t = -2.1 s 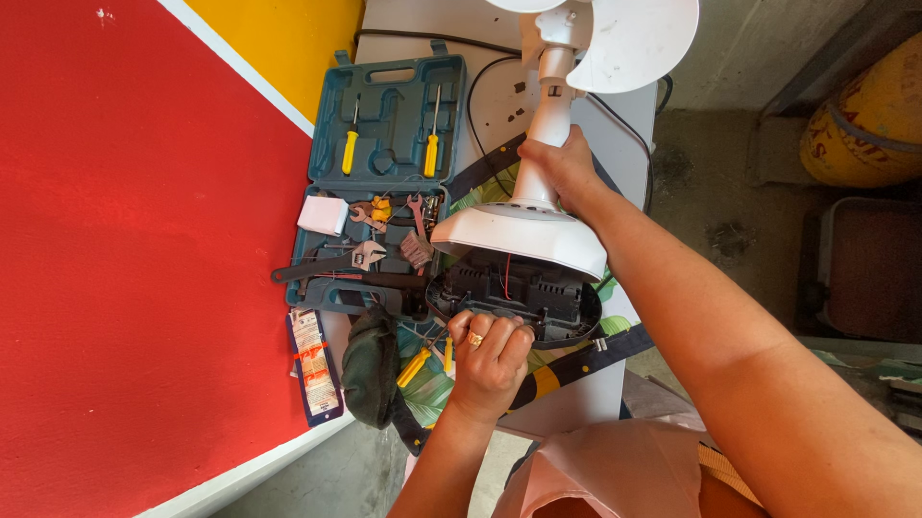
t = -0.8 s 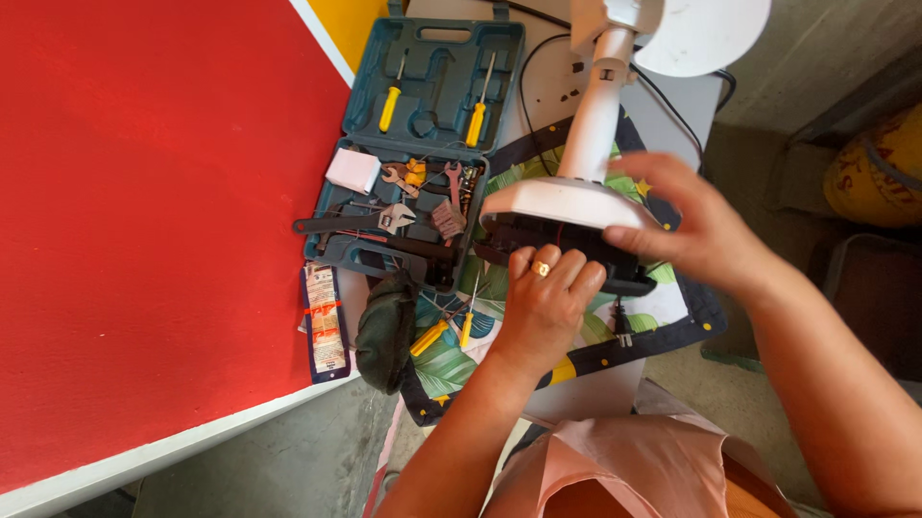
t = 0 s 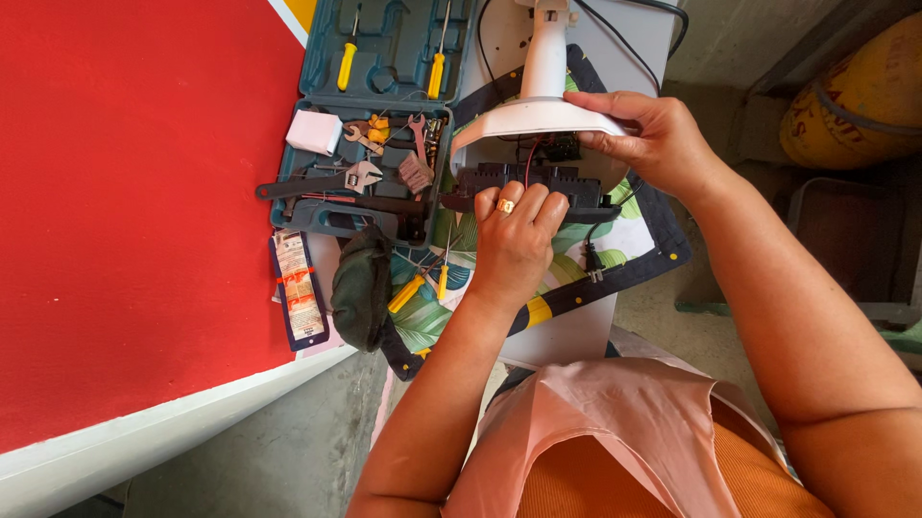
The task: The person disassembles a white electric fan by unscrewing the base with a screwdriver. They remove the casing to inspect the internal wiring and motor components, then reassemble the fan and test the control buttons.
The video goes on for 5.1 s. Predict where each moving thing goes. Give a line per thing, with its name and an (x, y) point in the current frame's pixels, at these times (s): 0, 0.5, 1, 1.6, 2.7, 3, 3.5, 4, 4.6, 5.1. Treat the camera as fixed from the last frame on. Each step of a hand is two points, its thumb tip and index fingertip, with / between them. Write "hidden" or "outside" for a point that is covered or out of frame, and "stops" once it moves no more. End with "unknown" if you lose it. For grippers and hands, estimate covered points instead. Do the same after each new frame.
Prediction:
white electric fan: (545, 75) (547, 74) (577, 58) (584, 41) (576, 49) (572, 52) (560, 56) (568, 54) (560, 55) (564, 65)
black fan base plate: (530, 201) (531, 197) (542, 191) (522, 201) (523, 212) (543, 192) (534, 184) (544, 199) stops
left hand: (557, 209)/(558, 213) (553, 212)/(558, 215) (549, 213)/(563, 201) (565, 227)/(569, 213) (569, 222)/(566, 225) (572, 215)/(579, 200) (565, 199)/(577, 172) (571, 194)/(585, 172) (574, 182)/(589, 159) (565, 195)/(572, 164)
right hand: (581, 141)/(571, 98) (585, 147)/(582, 104) (603, 188)/(606, 127) (576, 193)/(587, 92) (571, 202)/(548, 116) (579, 190)/(551, 114) (593, 149)/(558, 86) (616, 114)/(575, 68) (614, 110)/(575, 68) (577, 110)/(577, 71)

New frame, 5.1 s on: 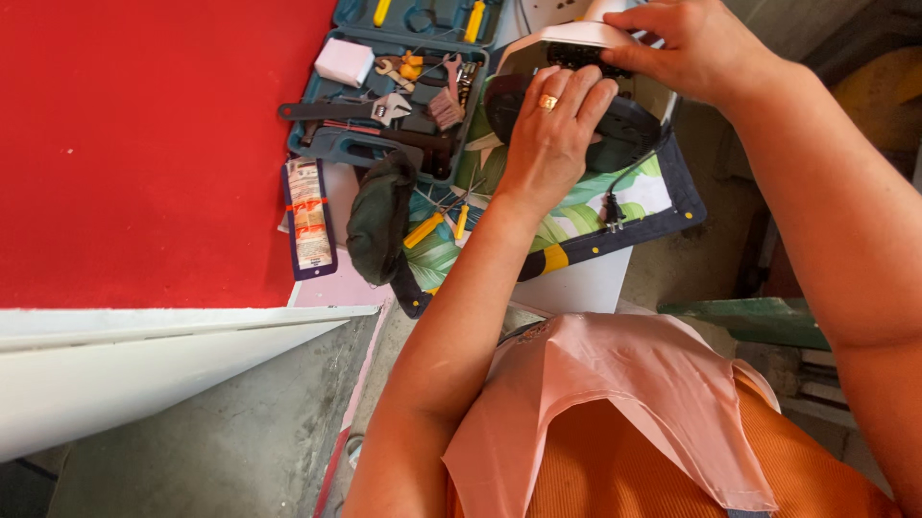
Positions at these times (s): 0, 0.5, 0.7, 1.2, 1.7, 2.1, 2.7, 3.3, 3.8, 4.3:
white electric fan: (602, 10) (600, 14) (604, 13) (587, 27) (579, 42) (579, 37) (584, 27) (588, 23) (600, 10) outside
left hand: (593, 126)/(610, 81) (582, 104)/(608, 66) (578, 108)/(608, 68) (586, 117)/(607, 77) (585, 112)/(603, 75) (586, 113)/(602, 78) (588, 116)/(604, 81) (588, 118)/(605, 82) (587, 118)/(605, 86) (593, 112)/(614, 80)
right hand: (609, 54)/(612, 19) (613, 56)/(605, 26) (615, 57)/(605, 28) (612, 56)/(612, 32) (624, 44)/(629, 38) (627, 40)/(630, 36) (635, 36)/(656, 38) (633, 43)/(630, 26) (625, 44)/(623, 20) (620, 44)/(613, 10)

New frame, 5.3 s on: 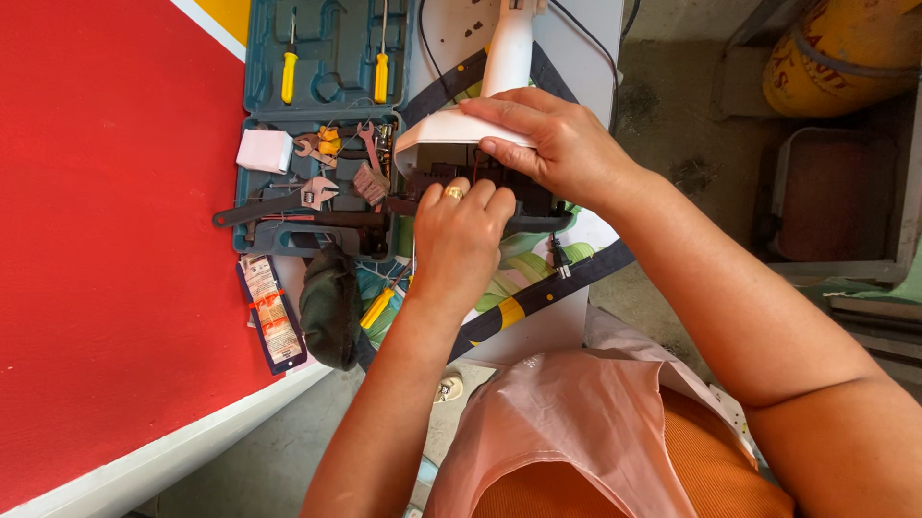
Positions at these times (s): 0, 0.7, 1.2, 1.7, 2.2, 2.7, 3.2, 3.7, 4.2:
white electric fan: (507, 69) (509, 56) (505, 49) (487, 48) (467, 49) (467, 68) stops
left hand: (496, 210)/(498, 216) (490, 239)/(495, 243) (493, 236)/(496, 244) (505, 236)/(509, 222) (500, 238)/(499, 232) stops
right hand: (486, 146)/(468, 102) (491, 140)/(473, 96) (491, 137)/(474, 93) (496, 145)/(471, 99) (490, 150)/(485, 90) (480, 184)/(449, 160) (472, 180)/(456, 162) (472, 177)/(456, 158) (477, 181)/(460, 164)

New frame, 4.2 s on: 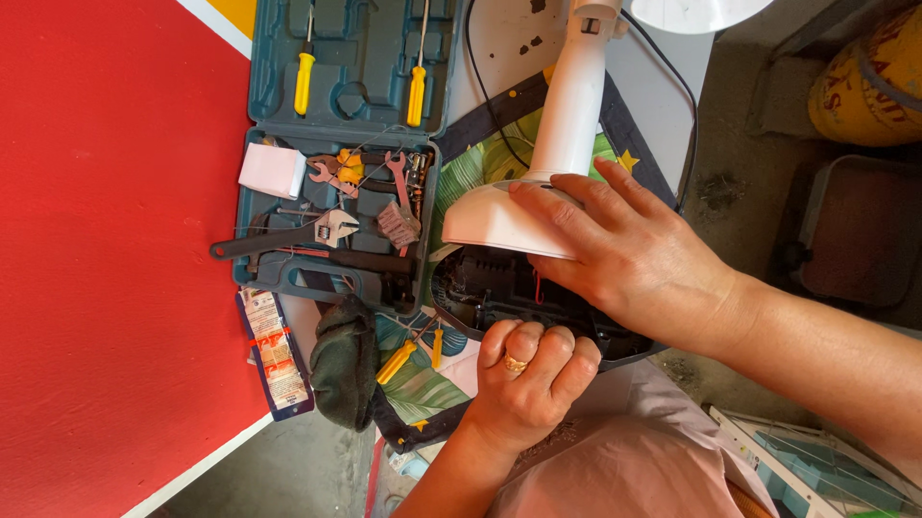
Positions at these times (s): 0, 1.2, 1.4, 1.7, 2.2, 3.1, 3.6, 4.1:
white electric fan: (566, 129) (567, 135) (567, 135) (567, 135) (561, 141) (611, 146) (624, 142) (642, 141)
black fan base plate: (540, 307) (543, 308) (545, 309) (543, 309) (540, 311) (557, 313) (562, 312) (585, 305)
left hand: (582, 349)/(586, 343) (580, 348)/(587, 345) (578, 346)/(585, 344) (582, 349)/(585, 344) (584, 350)/(589, 343) (586, 353)/(599, 347) (578, 344)/(601, 347) (598, 321)/(603, 328)
right hand: (566, 279)/(544, 253) (558, 323)/(558, 279) (566, 326)/(558, 287) (556, 303)/(559, 275) (555, 289)/(547, 267) (649, 282)/(656, 265) (674, 280)/(686, 244) (680, 286)/(688, 249)

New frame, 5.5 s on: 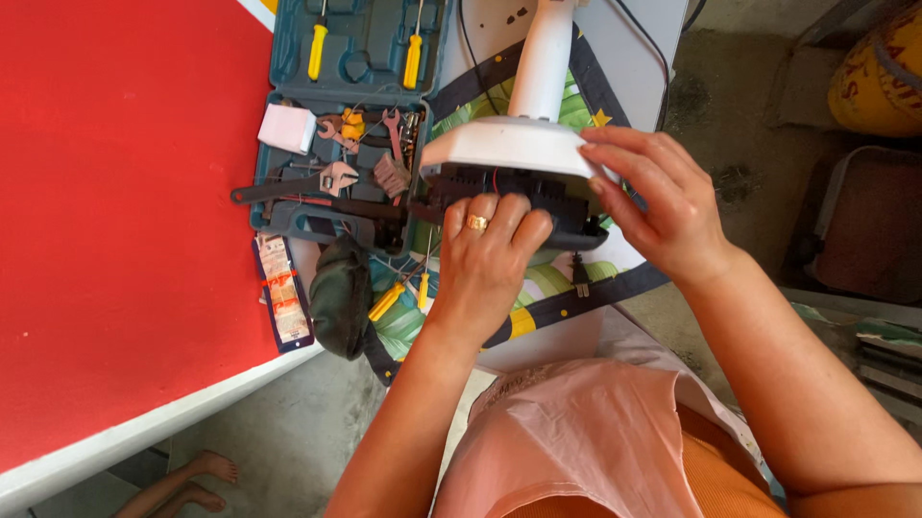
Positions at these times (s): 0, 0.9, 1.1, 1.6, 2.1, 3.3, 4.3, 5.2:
white electric fan: (539, 83) (518, 159) (526, 147) (529, 89) (533, 62) (526, 61) (520, 67) (507, 95)
black fan base plate: (509, 214) (506, 258) (507, 256) (506, 236) (509, 215) (507, 207) (502, 215) (503, 232)
left hand: (530, 238)/(538, 229) (516, 250)/(537, 234) (518, 251)/(541, 233) (520, 240)/(545, 219) (524, 223)/(551, 203) (523, 227)/(555, 208) (540, 231)/(554, 204) (535, 230)/(551, 200)
right hand: (592, 180)/(592, 151) (618, 204)/(563, 206) (616, 209)/(566, 193) (625, 190)/(551, 175) (608, 172)/(532, 139) (600, 179)/(516, 145) (610, 166)/(538, 120) (534, 140)/(531, 97)

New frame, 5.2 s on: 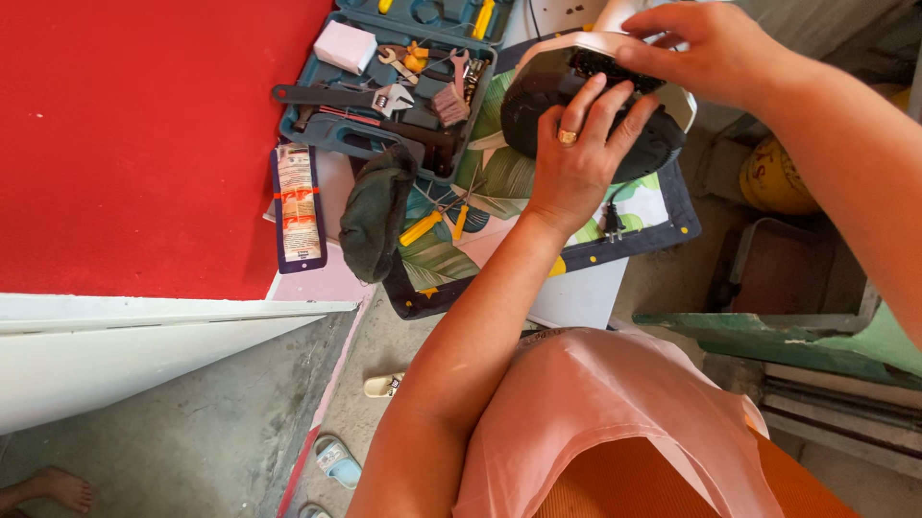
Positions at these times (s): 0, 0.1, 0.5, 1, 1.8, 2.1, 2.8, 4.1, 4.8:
white electric fan: (612, 20) (619, 24) (624, 10) outside outside outside outside outside outside
black fan base plate: (591, 132) (594, 130) (597, 122) (586, 130) (574, 148) (573, 148) (570, 155) (570, 157) (575, 148)
left hand: (618, 134)/(650, 96) (617, 134)/(650, 96) (621, 136)/(654, 95) (613, 163)/(641, 147) (629, 180)/(638, 163) (632, 181)/(638, 163) (624, 184)/(631, 171) (621, 188)/(630, 174) (625, 179)/(639, 161)
right hand: (628, 61)/(627, 29) (621, 63)/(613, 38) (624, 66)/(633, 32) (619, 101)/(666, 20) (618, 106)/(644, 30) (616, 116)/(638, 41) (616, 104)/(662, 30) (615, 112)/(642, 41) (617, 113)/(644, 34)

